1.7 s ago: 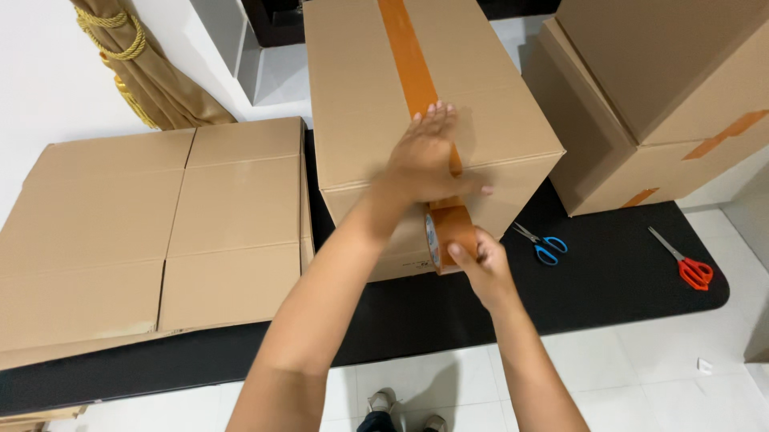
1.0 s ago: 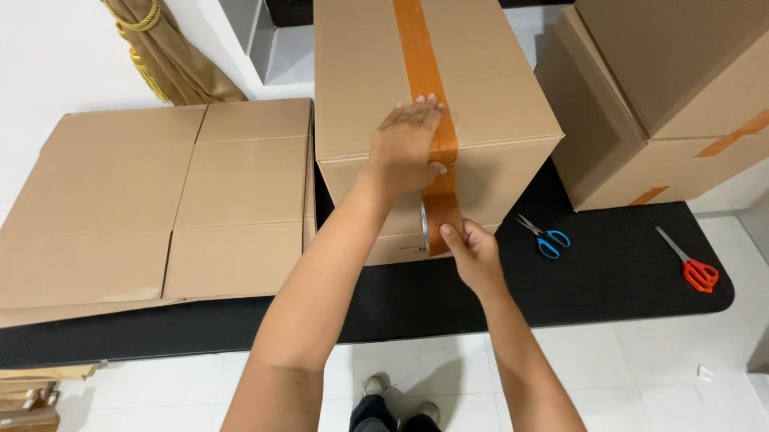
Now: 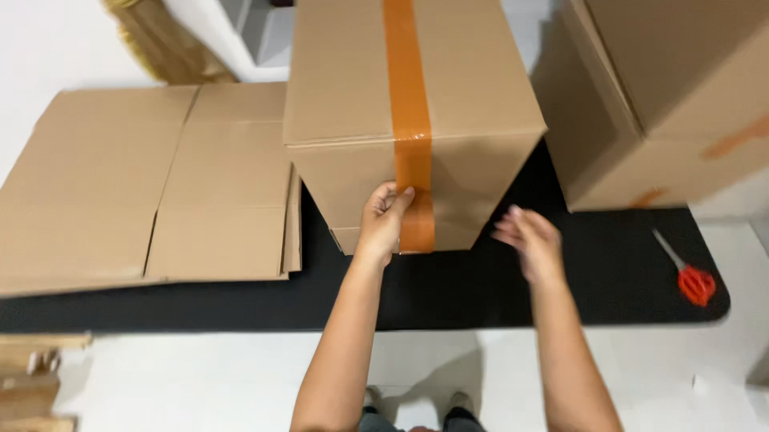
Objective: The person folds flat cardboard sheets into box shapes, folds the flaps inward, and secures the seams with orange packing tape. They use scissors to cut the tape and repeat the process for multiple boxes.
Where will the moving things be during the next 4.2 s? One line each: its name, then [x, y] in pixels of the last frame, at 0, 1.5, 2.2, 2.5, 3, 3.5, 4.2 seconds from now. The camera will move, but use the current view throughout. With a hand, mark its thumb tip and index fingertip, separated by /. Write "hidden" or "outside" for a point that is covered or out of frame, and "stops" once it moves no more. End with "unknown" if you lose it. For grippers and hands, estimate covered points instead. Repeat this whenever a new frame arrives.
orange packing tape roll: [415, 224] [403, 222] [402, 221] [405, 223] [406, 232] [384, 255] [384, 258]
blue-handled scissors: hidden [482, 176] [454, 175] [457, 173] [455, 174] [500, 236] [517, 242]
left hand: [411, 181]/[410, 177] [404, 176]/[400, 189] [409, 173]/[405, 176] [413, 173]/[409, 176] [419, 189]/[413, 192] [394, 224]/[388, 228] [394, 242]/[383, 236]
right hand: [511, 214]/[511, 213] [487, 199]/[505, 188] [455, 195]/[463, 182] [464, 186]/[465, 176] [465, 188]/[465, 179] [497, 253]/[508, 238] [524, 252]/[533, 251]

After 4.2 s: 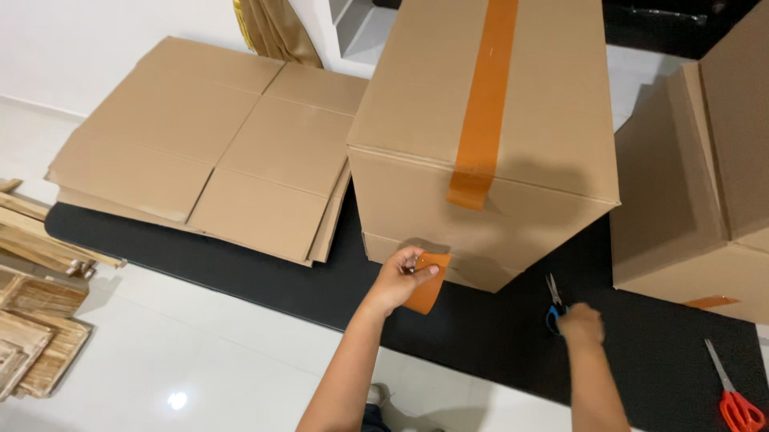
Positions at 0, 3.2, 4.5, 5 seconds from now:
cardboard box: [484, 132] [512, 122] [545, 140] [504, 139]
orange packing tape roll: [424, 284] [302, 170] stops
left hand: [437, 271]/[427, 261] [379, 172]/[388, 169] [493, 225]/[519, 242] [466, 268]/[488, 280]
right hand: [563, 319]/[572, 321] [492, 374]/[515, 348] [396, 178]/[410, 131] [374, 239]/[377, 231]

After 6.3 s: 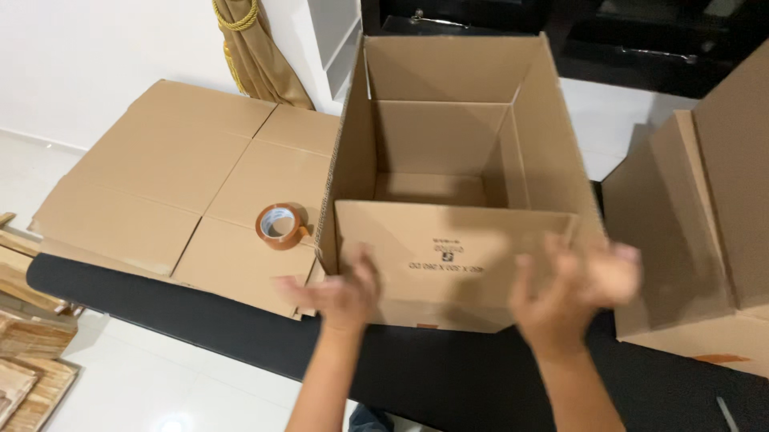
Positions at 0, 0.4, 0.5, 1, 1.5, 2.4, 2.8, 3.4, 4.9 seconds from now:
cardboard box: [457, 192] [470, 204] [473, 202] [475, 231] [461, 218] [458, 214] [443, 217] [449, 216] [471, 222]
left hand: [371, 240]/[300, 264] [417, 243]/[408, 217] [413, 243]/[405, 215] [401, 240]/[396, 207] [347, 252]/[296, 217] [388, 257]/[399, 239] [392, 259]/[402, 239] [392, 260]/[395, 239] [296, 234]/[287, 235]
right hand: [527, 243]/[577, 229] [445, 193]/[451, 174] [446, 145]/[451, 114] [439, 118]/[452, 107] [435, 168]/[445, 154] [578, 189]/[580, 174] [437, 226]/[458, 196] [423, 204]/[441, 177] [428, 205]/[435, 183]

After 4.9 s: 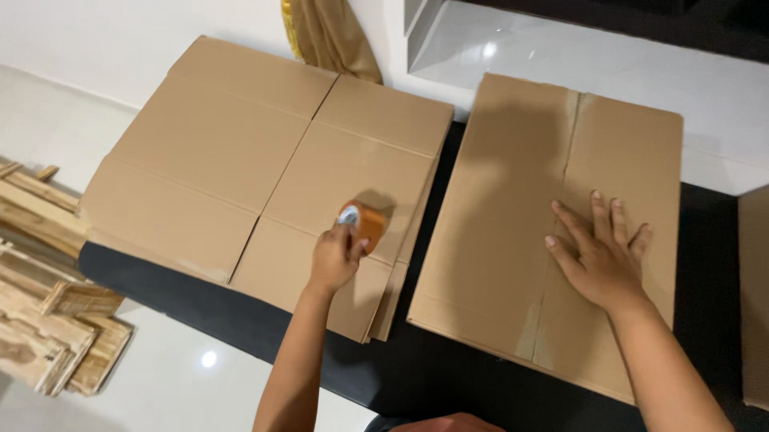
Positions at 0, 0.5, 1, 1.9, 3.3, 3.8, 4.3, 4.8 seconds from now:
cardboard box: [559, 228] [540, 229] [532, 223] stops
orange packing tape roll: [362, 226] [558, 231] [578, 231] [574, 186] [589, 142] [580, 149] [576, 151] [570, 153]
left hand: [368, 243]/[357, 243] [556, 215]/[542, 211] [596, 218]/[584, 217] [604, 201]/[588, 183] [609, 134]/[587, 134] [599, 145]/[574, 141] [604, 177]/[575, 165] [598, 176]/[576, 161]
right hand: [550, 238]/[555, 205] [560, 247]/[572, 199] [605, 206]/[593, 194] [590, 119]/[589, 121] [562, 95]/[568, 109] [566, 121]/[567, 126] [564, 109]/[571, 122] [561, 111]/[586, 120]

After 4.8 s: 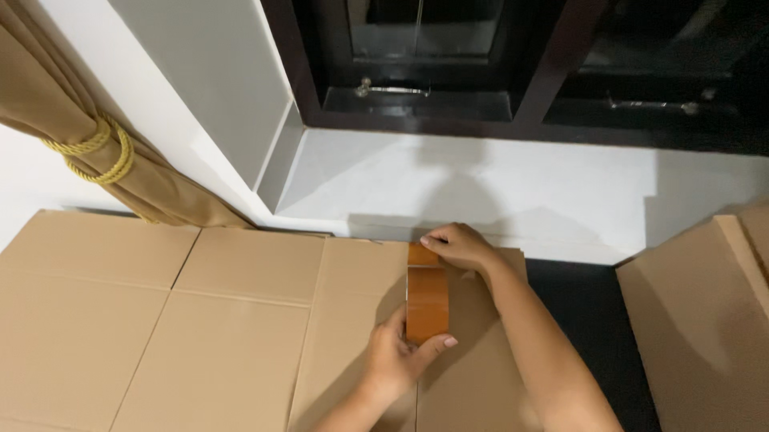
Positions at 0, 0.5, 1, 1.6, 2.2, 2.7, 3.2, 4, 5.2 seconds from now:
orange packing tape roll: [427, 305] [423, 301] [419, 344] outside outside outside outside outside outside
left hand: [454, 336]/[435, 313] [445, 322]/[430, 318] [440, 356]/[403, 363] outside outside outside outside outside outside
right hand: [421, 240]/[446, 247] [425, 234]/[449, 242] [421, 233]/[441, 241] [427, 225]/[437, 235] [441, 223]/[435, 220] [438, 299]/[429, 263] [460, 289]/[454, 257] [473, 321]/[460, 303] [479, 426]/[487, 373]

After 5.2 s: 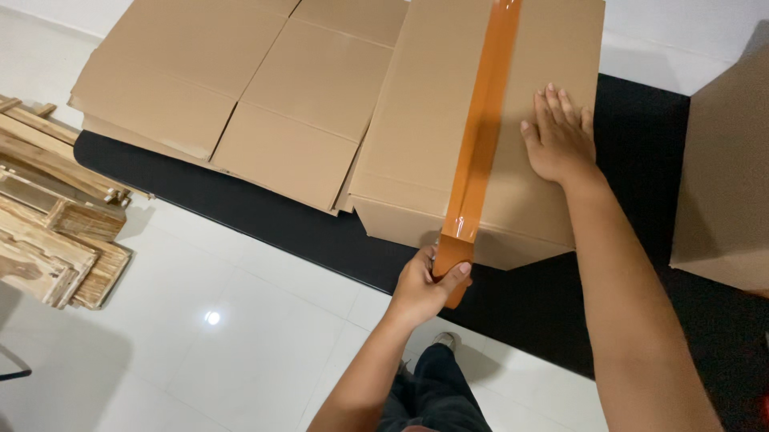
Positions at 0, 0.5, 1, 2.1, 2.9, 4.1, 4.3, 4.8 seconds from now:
orange packing tape roll: [452, 270] [441, 285] [444, 265] [448, 245] [453, 246] [429, 287] [421, 265] [406, 258]
blue-handled scissors: [601, 278] [601, 278] [601, 278] [597, 283] [533, 257] [522, 265] [580, 297] [572, 268]
left hand: [470, 267]/[452, 259] [459, 261]/[438, 250] [462, 236]/[457, 230] [456, 212]/[453, 207] [467, 214]/[469, 214] [448, 267]/[447, 266] [432, 245]/[433, 247] [417, 236]/[416, 235]
right hand: [525, 121]/[542, 95] [463, 207]/[477, 143] [451, 229]/[468, 156] [595, 298]/[610, 291] [551, 279]/[553, 261] [535, 281]/[536, 271] [574, 307]/[577, 306] [577, 264]/[591, 251]

